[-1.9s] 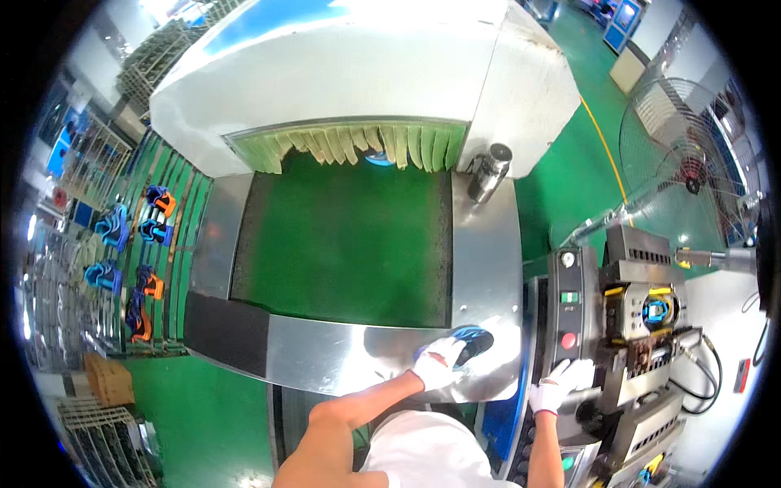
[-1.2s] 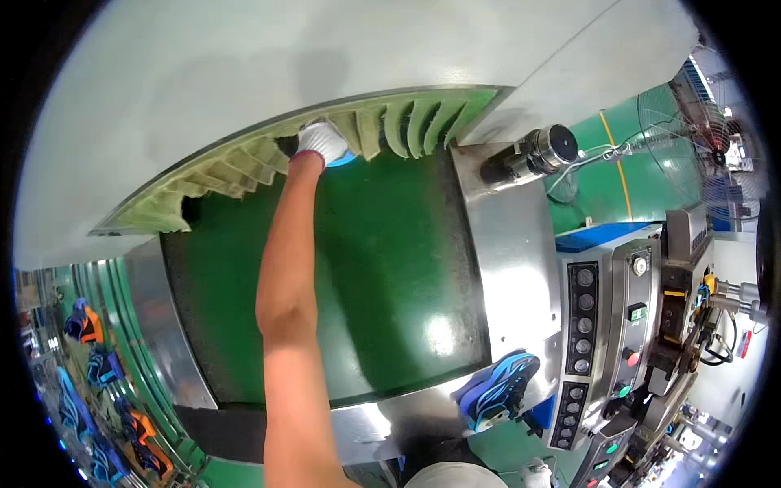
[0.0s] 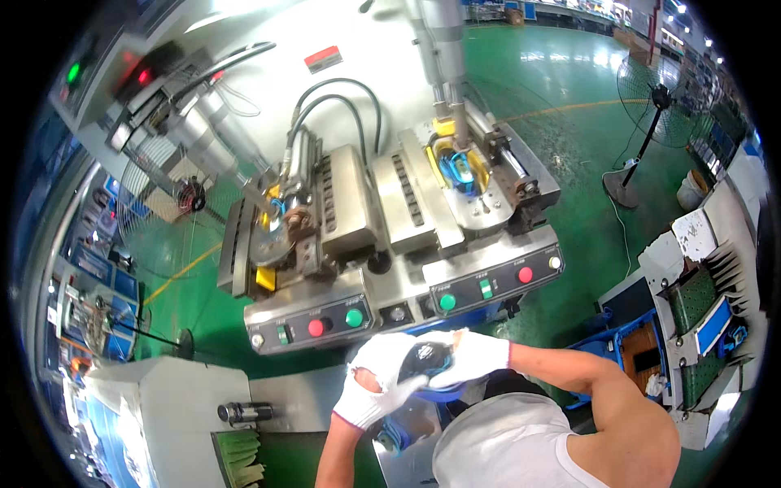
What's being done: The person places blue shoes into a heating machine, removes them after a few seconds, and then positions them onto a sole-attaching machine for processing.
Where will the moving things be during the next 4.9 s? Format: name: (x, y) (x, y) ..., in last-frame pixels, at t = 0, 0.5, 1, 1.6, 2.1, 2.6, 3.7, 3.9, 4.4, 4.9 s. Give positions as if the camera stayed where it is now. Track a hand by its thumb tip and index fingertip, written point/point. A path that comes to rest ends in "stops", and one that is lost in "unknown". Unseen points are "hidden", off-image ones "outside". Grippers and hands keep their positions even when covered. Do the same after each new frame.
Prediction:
blue and black sneaker: (430, 365) (580, 256) (558, 221) (451, 176) (455, 148) stops
blue and black sneaker: (458, 168) (464, 168) (455, 171) (386, 410) (409, 368) (409, 374) stops
left hand: (423, 379)/(418, 343) (468, 176)/(442, 169) (442, 183)/(424, 173) (412, 410)/(385, 408) (428, 376)/(404, 379) (316, 465)/(305, 461) outside outside outside outside
right hand: (432, 387)/(415, 345) (582, 311)/(575, 293) (568, 266)/(565, 262) (449, 180)/(456, 179) (444, 274)/(432, 241) (479, 340)/(475, 313) (548, 345)/(560, 328) (547, 337)/(554, 319) (522, 334)/(521, 318) (534, 346)/(532, 327)

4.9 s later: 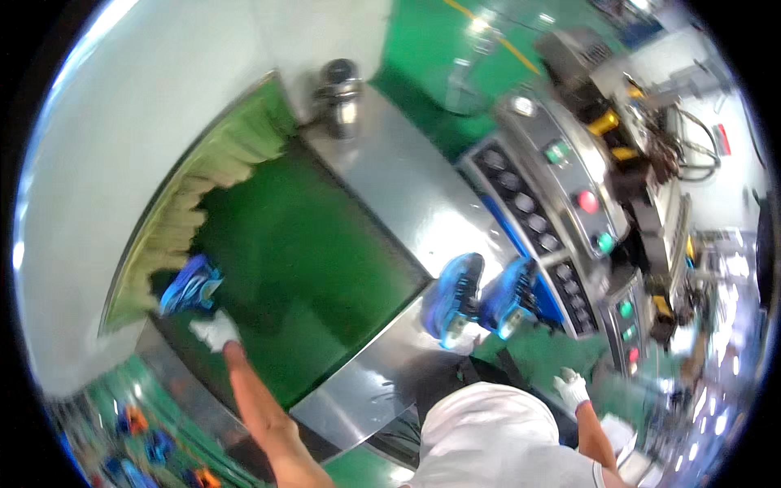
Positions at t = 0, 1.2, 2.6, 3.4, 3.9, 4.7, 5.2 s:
blue and black sneaker: (454, 299) (454, 299) (454, 299) (454, 299) (454, 299) (451, 286) (533, 326)
blue and black sneaker: (659, 134) (659, 134) (605, 121) (440, 281) (401, 332) (392, 339) (459, 347)
blue and black sneaker: (192, 285) (444, 235) (647, 289) (594, 136) (615, 126) (626, 122) (626, 122)
left hand: (216, 312)/(192, 321) (551, 317)/(554, 276) (611, 120)/(599, 94) (418, 320)/(384, 300) (412, 351)/(377, 352) (408, 359)/(376, 345) (436, 360)/(424, 322)
right hand: (554, 381)/(562, 369) (521, 323)/(522, 284) (648, 321)/(644, 304) (586, 117)/(588, 118) (612, 121)/(615, 106) (445, 292)/(472, 270) (533, 342)/(546, 313)

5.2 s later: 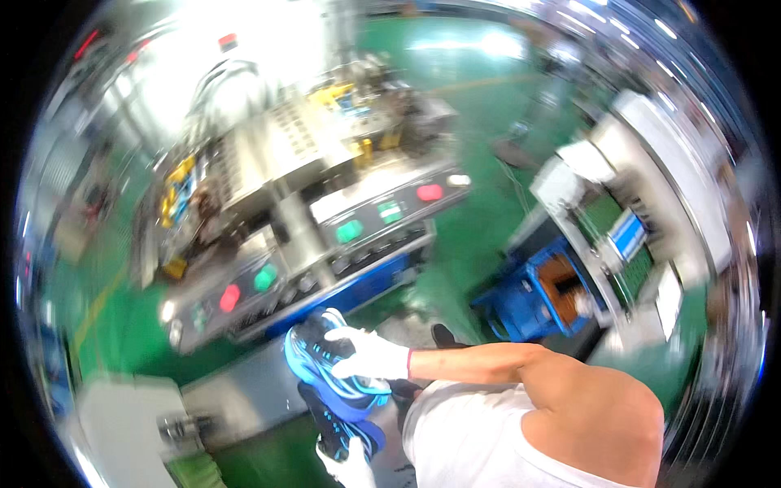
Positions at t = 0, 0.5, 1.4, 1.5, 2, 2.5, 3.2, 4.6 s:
blue and black sneaker: (332, 364) (593, 236) hidden hidden hidden hidden hidden hidden
blue and black sneaker: (340, 426) (562, 257) (614, 205) (619, 204) hidden hidden hidden hidden
left hand: (356, 439)/(326, 435) (525, 299)/(515, 267) (603, 237)/(601, 210) (608, 230)/(607, 205) (614, 220)/(613, 216) (618, 226)/(615, 215) (366, 412)/(363, 412) (231, 484)/outside
right hand: (342, 371)/(336, 333) (600, 238)/(610, 236) (617, 214)/(617, 215) (639, 236)/(642, 228) (647, 320)/(656, 316) (655, 296)/(662, 296) (461, 297)/(455, 287) (348, 325)/(347, 301)

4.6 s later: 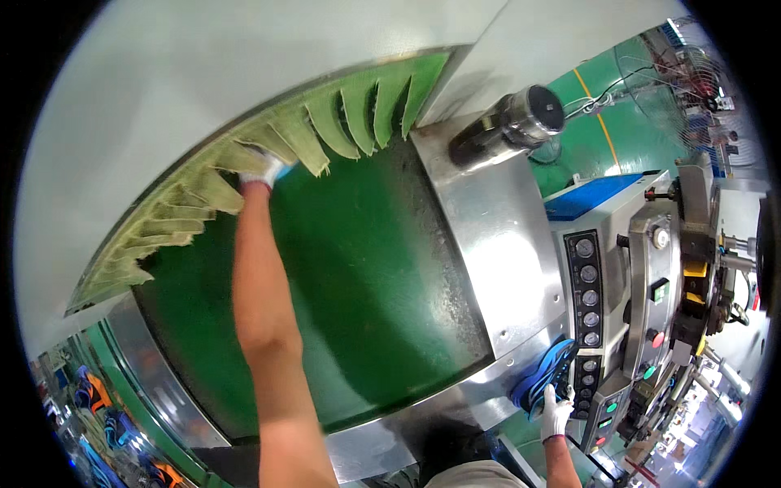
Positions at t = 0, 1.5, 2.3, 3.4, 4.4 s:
blue and black sneaker: (665, 384) (665, 384) (665, 384) (639, 415) (499, 384)
blue and black sneaker: (281, 168) (666, 446) (645, 466) (686, 402) (691, 433)
left hand: (291, 144)/(264, 126) (678, 377)/(695, 365) (654, 414)/(667, 397) (630, 428)/(648, 396) (490, 398)/(468, 376)
right hand: (550, 387)/(565, 381) (626, 452)/(623, 426) (601, 474)/(604, 464) (663, 369)/(660, 370) (591, 393)/(623, 377)

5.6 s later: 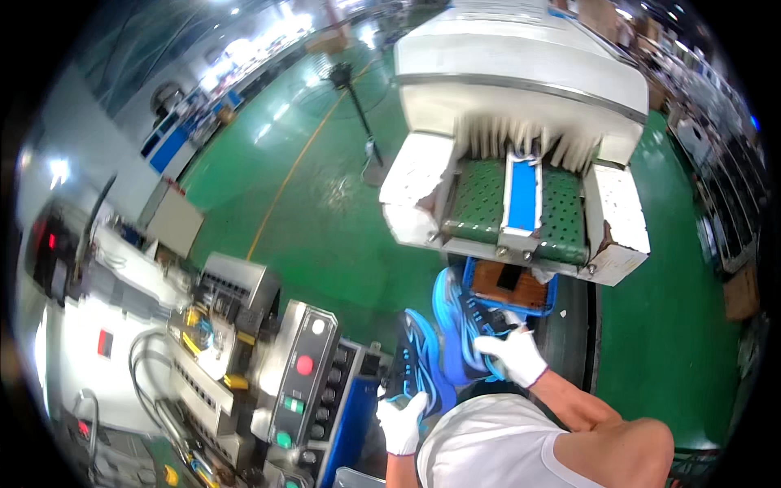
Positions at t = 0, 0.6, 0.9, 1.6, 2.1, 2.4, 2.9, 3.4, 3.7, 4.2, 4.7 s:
blue and black sneaker: (421, 364) (495, 147) (560, 167) (560, 167) (560, 167) (560, 167) (560, 167) (560, 167) (560, 167) hidden hidden
blue and black sneaker: (466, 327) (556, 171) (489, 164) (489, 164) (489, 164) (489, 164) (489, 164) (489, 164) (489, 164) hidden hidden
blue and black sneaker: hidden hidden hidden outside outside outside outside outside outside (255, 442) (250, 431)
left hand: (424, 405)/(402, 388) (484, 157)/(465, 140) (458, 237)/(445, 218) outside outside outside outside outside outside (208, 465)/(199, 468) (197, 465)/(196, 478)
right hand: (478, 351)/(485, 327) (547, 170)/(564, 169) (485, 218)/(497, 187) (425, 382)/(416, 374) (382, 431)/(372, 420) (385, 420)/(375, 411) (412, 462)/(405, 457) outside outside (271, 435)/(265, 427) (264, 424)/(258, 413)

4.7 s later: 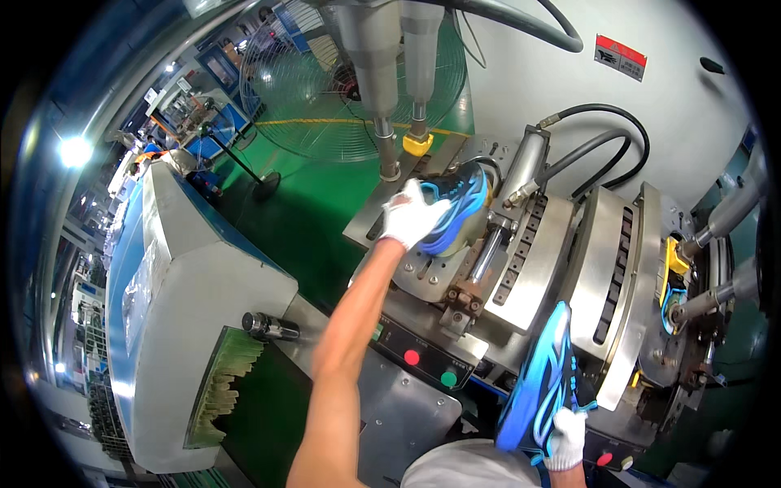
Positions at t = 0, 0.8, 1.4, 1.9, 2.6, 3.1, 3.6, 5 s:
blue and black sneaker: (453, 210) (386, 421) (390, 418) (378, 426) (398, 425) (395, 427) (393, 426) outside
blue and black sneaker: (543, 381) (477, 225) (450, 226) (439, 236) hidden hidden hidden hidden
blue and black sneaker: hidden hidden hidden hidden hidden hidden (246, 424) (591, 475)
left hand: (447, 207)/(416, 191) (390, 434)/(380, 421) (397, 430)/(382, 422) (381, 431)/(368, 413) (219, 398)/(216, 400) (226, 399)/(221, 400) (254, 437)/(247, 435) (625, 330)/(617, 301)
right hand: (554, 415)/(562, 382) (482, 207)/(487, 203) (446, 215)/(458, 195) (443, 380)/(445, 347) (411, 415)/(411, 401) (411, 420)/(410, 408) (407, 415)/(410, 405) outside

